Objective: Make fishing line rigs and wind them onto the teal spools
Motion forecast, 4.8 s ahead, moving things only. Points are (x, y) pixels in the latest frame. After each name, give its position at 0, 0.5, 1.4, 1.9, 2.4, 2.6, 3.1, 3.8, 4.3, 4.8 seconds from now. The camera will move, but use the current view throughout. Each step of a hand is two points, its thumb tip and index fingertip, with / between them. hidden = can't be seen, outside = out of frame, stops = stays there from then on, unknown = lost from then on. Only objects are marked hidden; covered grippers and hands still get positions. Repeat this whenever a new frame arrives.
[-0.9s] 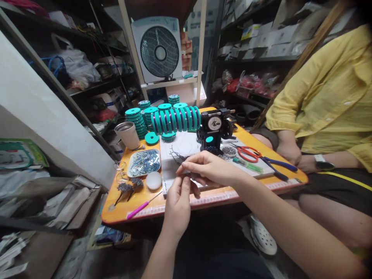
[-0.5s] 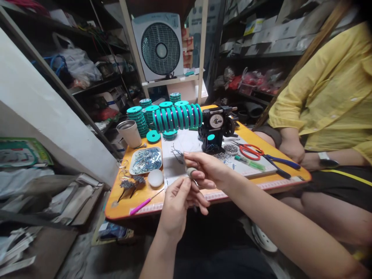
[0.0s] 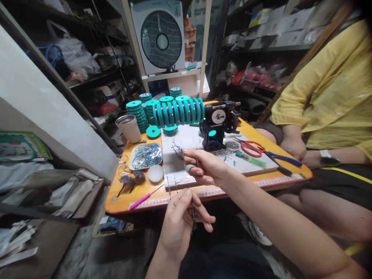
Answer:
small grey thread spool: (190, 168) (191, 167) (188, 161) (186, 158) (186, 160) (187, 160) (189, 152) (196, 158) (195, 171) (191, 174)
fishing line rig with dark beads: (194, 215) (199, 230) (191, 190) (188, 198) (190, 205) (189, 205) (182, 205) (179, 200) stops
fishing line rig with dark beads: hidden hidden hidden hidden hidden hidden hidden (190, 174) (201, 211) (198, 230)
left hand: (191, 190)/(200, 204) (192, 194)/(193, 200) (188, 165)/(192, 167) (188, 176)/(191, 183) (190, 187)/(196, 191) (186, 187)/(196, 190) (179, 190)/(183, 191) (188, 193)/(182, 173) (193, 182)/(205, 196) (192, 206)/(207, 225)
right hand: (182, 150)/(192, 162) (185, 148)/(194, 161) (182, 158)/(181, 168) (182, 142)/(192, 153) (183, 142)/(191, 154) (183, 141)/(190, 155) (185, 139)/(179, 135) (186, 147)/(188, 162) (190, 149)/(192, 164) (186, 154)/(192, 168)

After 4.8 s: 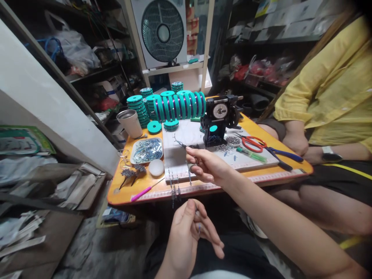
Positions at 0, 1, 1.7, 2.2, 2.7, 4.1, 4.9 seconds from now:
small grey thread spool: (191, 167) hidden (190, 157) (191, 157) (191, 156) hidden (186, 152)
fishing line rig with dark beads: (196, 219) (194, 176) (192, 177) (193, 206) (193, 210) (192, 189) (187, 184)
left hand: (192, 197)/(205, 215) (190, 176)/(194, 167) (190, 167)/(196, 180) (192, 180)/(203, 188) (191, 194)/(204, 203) (187, 190)/(197, 186) (190, 160)/(199, 165)
right hand: (186, 147)/(192, 161) (188, 151)/(181, 161) (187, 139)/(197, 153) (188, 138)/(197, 152) (189, 137)/(197, 152) (191, 183)/(191, 187) (184, 135)/(189, 147)

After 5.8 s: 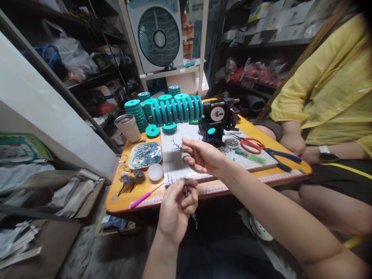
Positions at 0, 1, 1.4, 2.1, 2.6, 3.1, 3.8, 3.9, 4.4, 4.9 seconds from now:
small grey thread spool: (186, 157) (187, 153) (187, 151) (189, 158) (187, 150) (185, 144) (192, 153) (196, 156) (198, 169) (199, 169)
fishing line rig with dark beads: (191, 209) (188, 188) (189, 189) (188, 199) (186, 190) (183, 196) (183, 194) stops
fishing line rig with dark beads: hidden hidden hidden hidden hidden hidden (188, 161) (191, 174) (202, 205) (209, 237)
left hand: (184, 178)/(196, 184) (184, 163)/(190, 158) (188, 160)/(195, 166) (187, 177)/(192, 179) (188, 178)/(187, 180) (181, 181)/(181, 174) (186, 183)/(179, 163) (184, 176)/(183, 160) (198, 192)/(213, 203) (204, 213)/(220, 229)
right hand: (182, 138)/(189, 151) (181, 144)/(177, 154) (184, 133)/(188, 145) (182, 148)/(179, 158) (183, 174)/(185, 178) (181, 137)/(177, 130) (185, 140)/(184, 153) (188, 143)/(186, 158) (190, 151)/(195, 164) (191, 152)/(196, 165)

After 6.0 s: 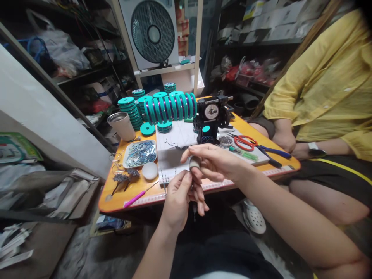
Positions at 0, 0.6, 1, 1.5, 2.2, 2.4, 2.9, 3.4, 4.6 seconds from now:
small grey thread spool: (195, 163) (187, 168) (188, 167) (190, 178) (189, 201) (189, 201) hidden hidden (195, 156)
fishing line rig with dark beads: (194, 204) (187, 196) (190, 214) (187, 214) (185, 209) (185, 208) (185, 209) (186, 203) (188, 186)
left hand: (192, 172)/(200, 182) (187, 177)/(195, 190) (189, 187)/(198, 201) (186, 212)/(200, 223) (186, 211)/(192, 224) (185, 212)/(192, 224) (184, 211)/(193, 220) (186, 206)/(193, 217) (189, 164)/(197, 171)
right hand: (188, 149)/(184, 162) (181, 147)/(192, 162) (183, 147)/(192, 162) (186, 164)/(176, 176) (182, 188)/(185, 198) (182, 187)/(184, 196) (184, 193)/(186, 199) (186, 189)/(186, 198) (191, 143)/(181, 151)

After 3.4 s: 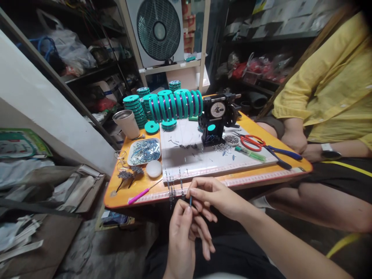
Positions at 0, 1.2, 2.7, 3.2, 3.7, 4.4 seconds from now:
small grey thread spool: hidden (201, 155) (191, 159) (198, 154) (195, 152) (191, 150)
fishing line rig with dark beads: (191, 202) (193, 185) (198, 212) (198, 205) (191, 165) (193, 191)
left hand: (191, 205)/(198, 217) (194, 163)/(203, 170) (192, 184)/(204, 194) (191, 180)/(196, 170) (189, 157)/(196, 159) (192, 165)/(197, 173)
right hand: (191, 189)/(190, 198) (196, 142)/(187, 149) (187, 139)/(195, 153) (186, 142)/(178, 151) (185, 145)/(176, 153) (187, 133)/(195, 144)

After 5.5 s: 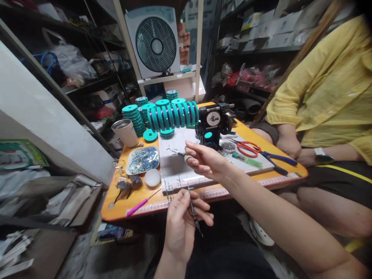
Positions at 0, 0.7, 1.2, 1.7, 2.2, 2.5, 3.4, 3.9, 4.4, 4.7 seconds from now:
small grey thread spool: (188, 158) (188, 158) (189, 157) (189, 158) (189, 159) (189, 156) (200, 154) (199, 178) stops
fishing line rig with dark beads: (195, 215) (194, 215) (192, 206) (198, 219) (196, 222) (191, 218) (188, 200) stops
fishing line rig with dark beads: hidden hidden hidden hidden hidden hidden (200, 171) (209, 219) (204, 231) (205, 229)
left hand: (190, 190)/(197, 196) (186, 191)/(195, 195) (189, 185)/(192, 191) (189, 187)/(197, 191) (192, 193)/(194, 200) (187, 194)/(192, 198) (195, 215)/(194, 193) (201, 190)/(211, 200) (198, 214)/(210, 231) (200, 214)/(215, 231)
right hand: (185, 141)/(193, 154) (186, 141)/(194, 154) (186, 142)/(195, 153) (186, 141)/(194, 153) (187, 143)/(194, 154) (185, 141)/(178, 145) (195, 142)/(192, 154) (196, 157)/(198, 171) (193, 162)/(198, 174) (193, 162)/(192, 175)

